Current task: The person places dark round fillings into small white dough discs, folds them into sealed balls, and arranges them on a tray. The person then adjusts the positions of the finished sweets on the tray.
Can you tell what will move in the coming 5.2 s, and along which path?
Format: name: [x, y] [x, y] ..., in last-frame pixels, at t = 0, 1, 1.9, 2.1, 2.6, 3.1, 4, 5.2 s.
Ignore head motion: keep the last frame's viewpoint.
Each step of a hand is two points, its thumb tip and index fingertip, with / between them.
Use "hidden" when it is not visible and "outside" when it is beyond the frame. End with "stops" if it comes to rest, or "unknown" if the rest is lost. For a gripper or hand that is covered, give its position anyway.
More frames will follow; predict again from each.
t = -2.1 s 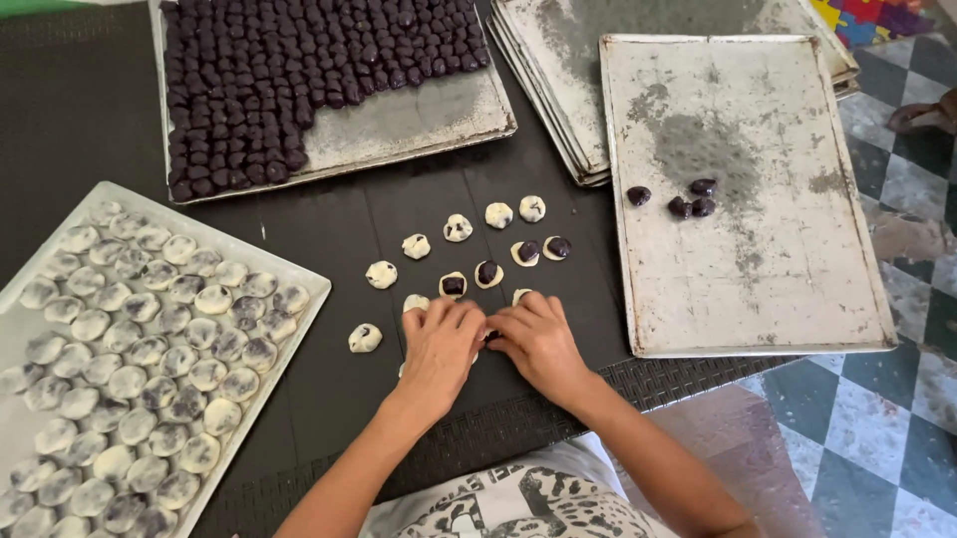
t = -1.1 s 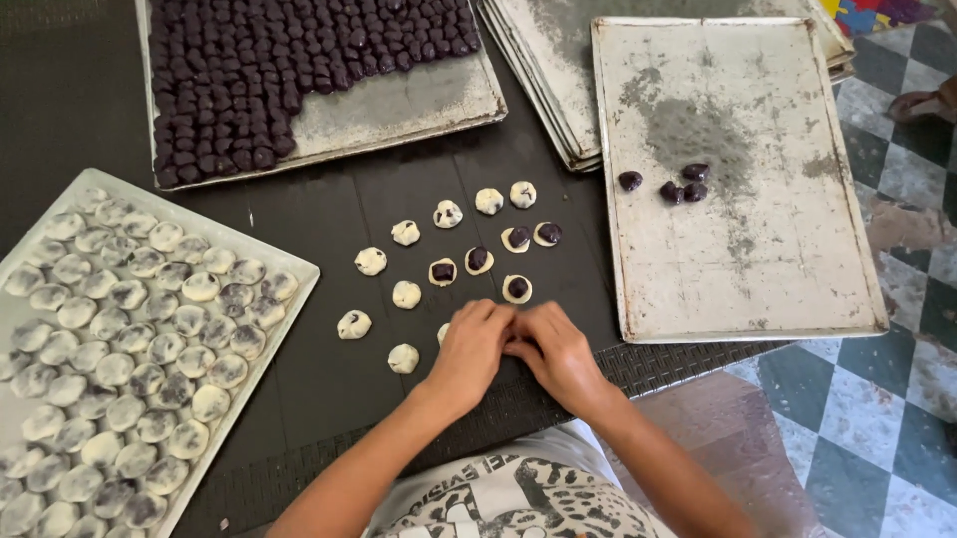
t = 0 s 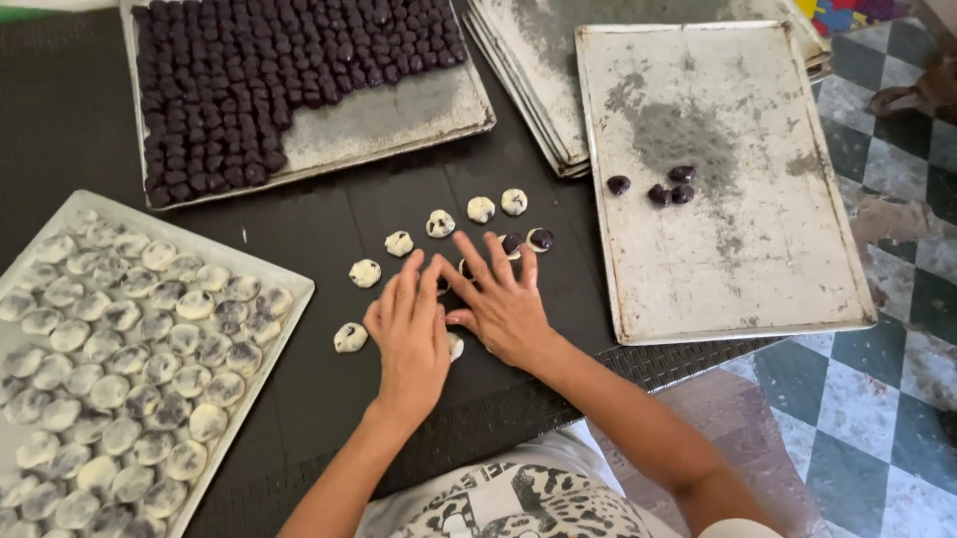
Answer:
dough disc with dark filling: [516, 296] [526, 301] [560, 287] [555, 280] [531, 288] [511, 293] stops
dough disc with dark filling: [468, 269] [468, 269] [468, 269] [468, 269] [468, 269] [479, 267] [470, 277] [489, 278]
left hand: [436, 306]/[439, 263] [504, 311]/[511, 288] [535, 298]/[540, 280] [530, 292]/[538, 261] [522, 308]/[524, 300] [477, 269]/[472, 243] [489, 289]/[478, 255] [479, 287]/[497, 234]
right hand: [444, 318]/[437, 260] [534, 295]/[527, 292] [555, 298]/[560, 291] [541, 290]/[549, 292] [525, 298]/[528, 288] [498, 243]/[482, 217] [484, 284]/[487, 271] [506, 271]/[509, 265]

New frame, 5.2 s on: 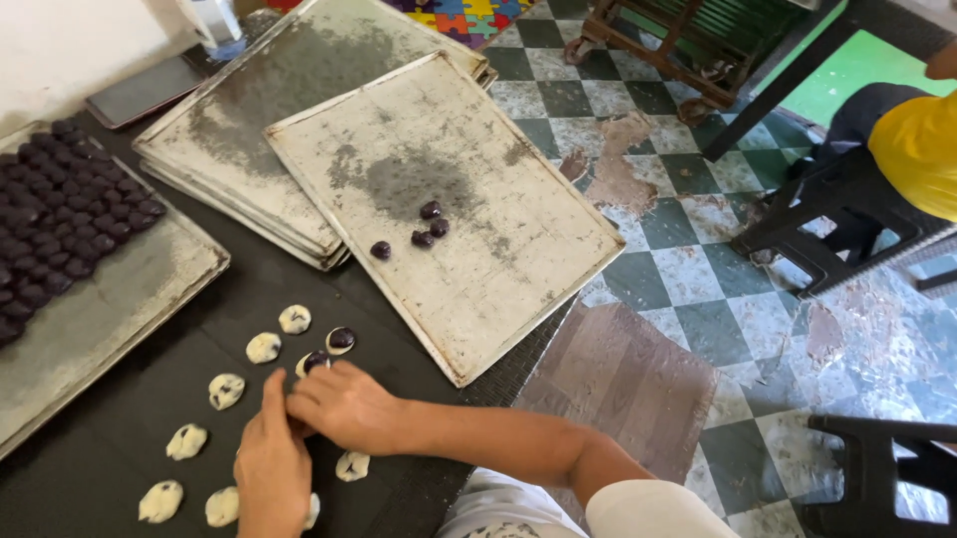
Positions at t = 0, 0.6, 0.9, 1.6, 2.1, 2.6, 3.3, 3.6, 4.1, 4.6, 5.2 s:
dough disc with dark filling: hidden hidden hidden [250, 462] [230, 458] [233, 447] [242, 457] stops
dough disc with dark filling: [314, 365] [314, 365] [314, 365] [314, 365] [314, 365] [314, 365] [314, 365] [314, 365] [214, 426] [322, 364] [298, 379]
left hand: [292, 434]/[279, 374] [282, 438]/[275, 440] [240, 454]/[245, 439] [240, 477]/[192, 448] [231, 466]/[231, 464] [209, 452]/[218, 436] [222, 481]/[193, 460] [226, 488]/[217, 462] [182, 448]/[158, 433] [303, 387]/[284, 366] [303, 384]/[288, 358]
right hand: [299, 411]/[297, 406] [281, 446]/[290, 430] [252, 412]/[243, 410] [229, 461]/[239, 458] [208, 481]/[206, 469] [215, 477]/[186, 459] [234, 474]/[221, 448] [220, 480]/[235, 467] [188, 415]/[144, 374] [296, 365]/[301, 358] [303, 363]/[298, 367]

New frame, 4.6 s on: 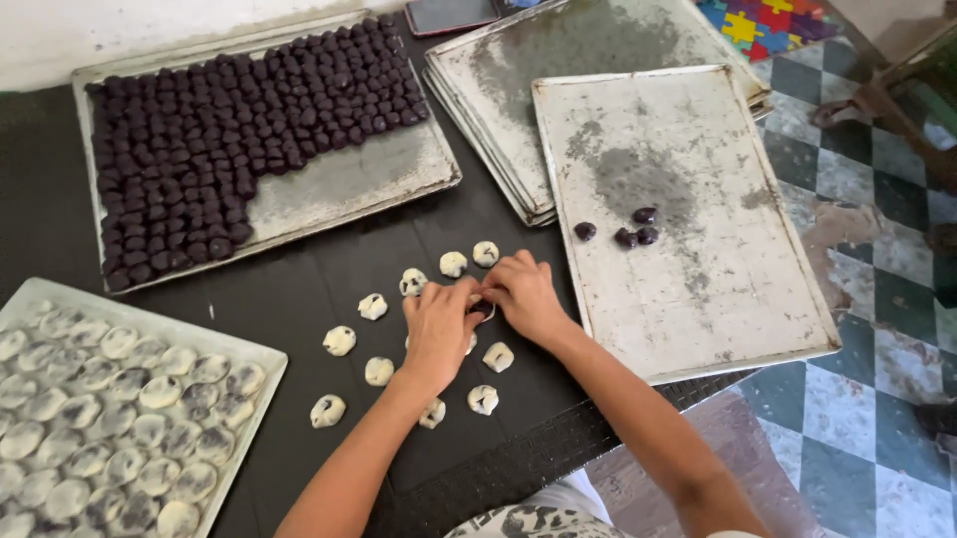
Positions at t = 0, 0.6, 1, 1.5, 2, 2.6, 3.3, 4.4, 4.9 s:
dough disc with dark filling: [481, 303] [480, 306] [486, 295] [480, 299] [480, 311] [414, 280] hidden hidden hidden
left hand: [481, 317]/[477, 291] [481, 314]/[479, 286] [486, 286]/[484, 286] [480, 303]/[485, 265] [476, 317]/[473, 310] [421, 290]/[415, 269] [512, 295]/[505, 285] [528, 293]/[525, 293] [509, 302]/[501, 287]
right hand: [481, 295]/[487, 292] [504, 299]/[498, 299] [504, 295]/[498, 288] [495, 309]/[498, 298] [477, 321]/[491, 315] [430, 287]/[422, 231] [514, 295]/[510, 295] [521, 308]/[528, 300] [527, 309]/[528, 292]

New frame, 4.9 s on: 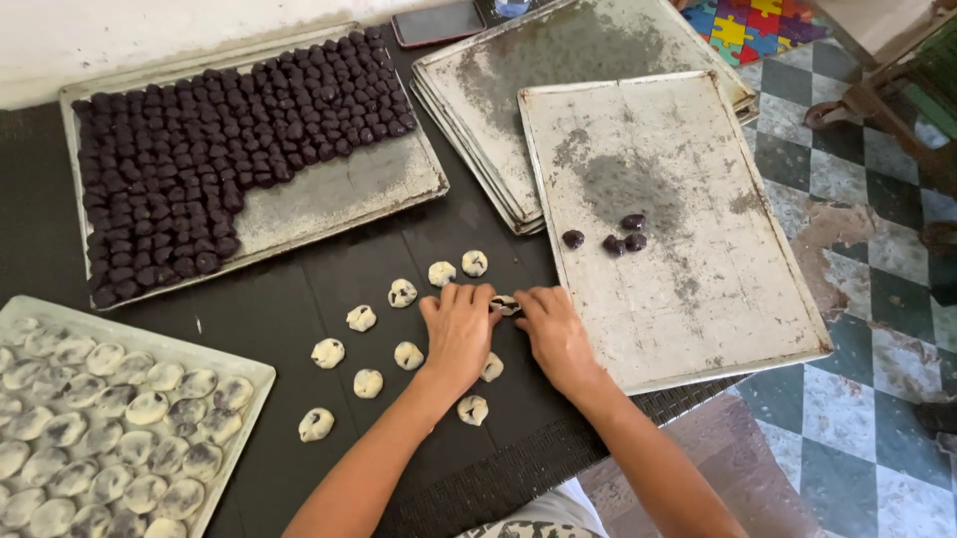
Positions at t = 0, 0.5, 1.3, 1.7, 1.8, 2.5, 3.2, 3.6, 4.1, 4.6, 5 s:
dough disc with dark filling: hidden hidden [455, 327] [444, 365] [393, 426] outside outside outside hidden hidden hidden
dough disc with dark filling: [505, 305] [504, 309] [517, 297] [521, 292] [471, 318] outside outside outside hidden hidden hidden
left hand: [498, 311]/[489, 296] [497, 309]/[500, 305] [483, 325]/[477, 315] [428, 371]/[438, 347] [381, 432]/[379, 402] outside outside outside outside outside [238, 446]/[242, 441]
right hand: [516, 317]/[516, 301] [507, 302]/[507, 301] [454, 280]/[445, 240] [515, 299]/[525, 297] unknown

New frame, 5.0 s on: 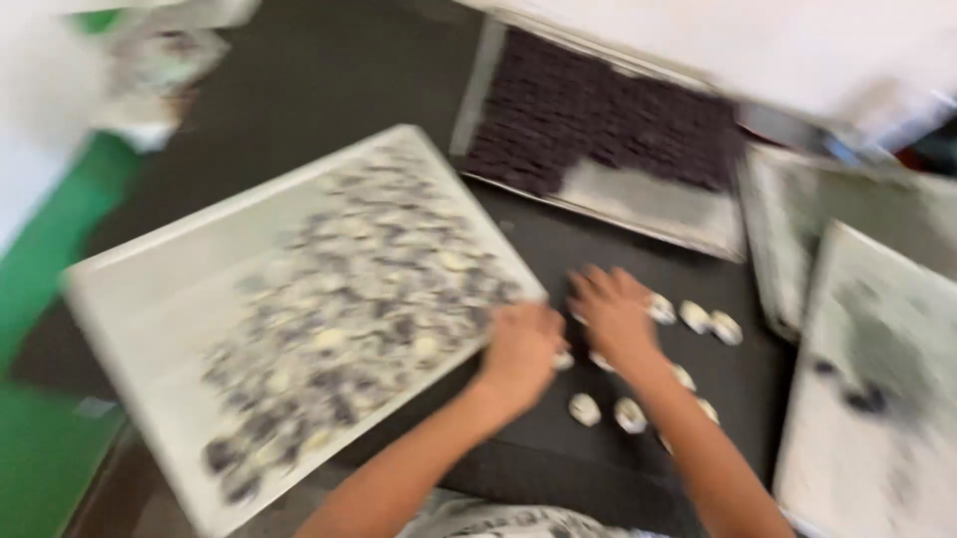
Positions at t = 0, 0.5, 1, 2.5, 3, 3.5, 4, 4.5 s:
white filled dough ball: [580, 311] [429, 278] [247, 239] hidden hidden [240, 267] stops
white filled dough ball: [556, 356] [491, 344] [219, 250] hidden hidden [215, 283] stops
white filled dough ball: [621, 307] [621, 307] [621, 307] [621, 307] [615, 314] [222, 435] [150, 466] [124, 476]
white filled dough ball: [601, 359] [601, 359] [601, 359] [601, 359] [607, 364] [122, 422] [108, 424] [139, 425]
left hand: [560, 332]/[555, 330] [469, 351]/[467, 349] [207, 251]/[197, 245] [302, 246]/[289, 223] [599, 374]/[596, 371] [134, 441]/[131, 413] [99, 439]/[90, 422] [132, 437]/[134, 417]
right hand: [568, 305]/[568, 283] [428, 286]/[420, 275] [236, 237]/[237, 231] [318, 295]/[308, 256] [611, 312]/[621, 306] [226, 453]/[207, 427] [146, 480]/[132, 461] [161, 481]/[162, 434]

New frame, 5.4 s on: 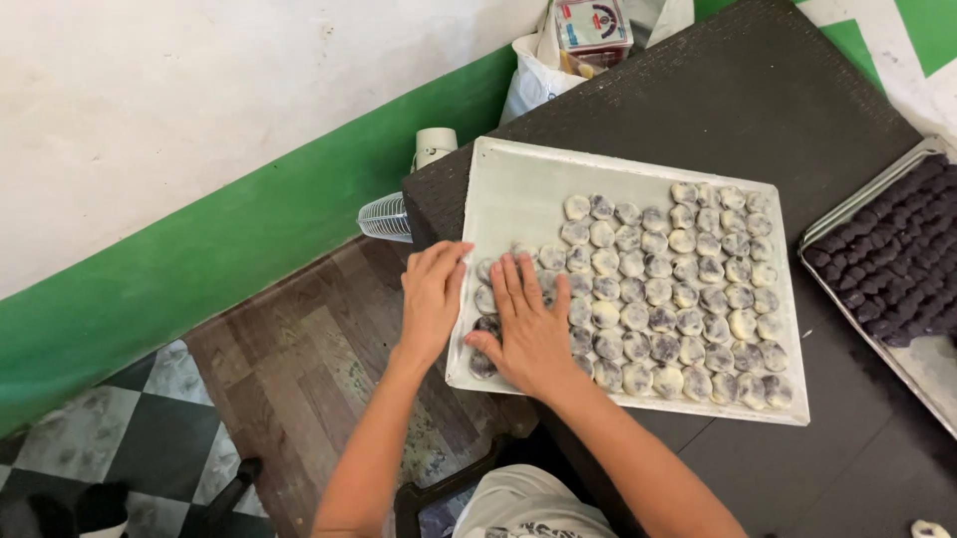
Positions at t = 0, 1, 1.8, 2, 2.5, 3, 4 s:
white filled dough ball: [927, 531] outside [549, 281] [491, 250] [489, 252] hidden hidden
white filled dough ball: hidden [753, 524] [535, 288] [461, 222] [467, 229] [535, 238] [551, 197]
left hand: [457, 267]/[472, 246] outside/[829, 534] [551, 320]/[559, 286] [466, 232]/[467, 206] [471, 233]/[470, 208] [542, 236]/[548, 213] [572, 193]/[575, 175]
right hand: [464, 340]/[495, 269] [928, 523]/[955, 494] [549, 288]/[547, 257] [495, 254]/[489, 238] [472, 273]/[484, 222] [548, 242]/[554, 217] unknown

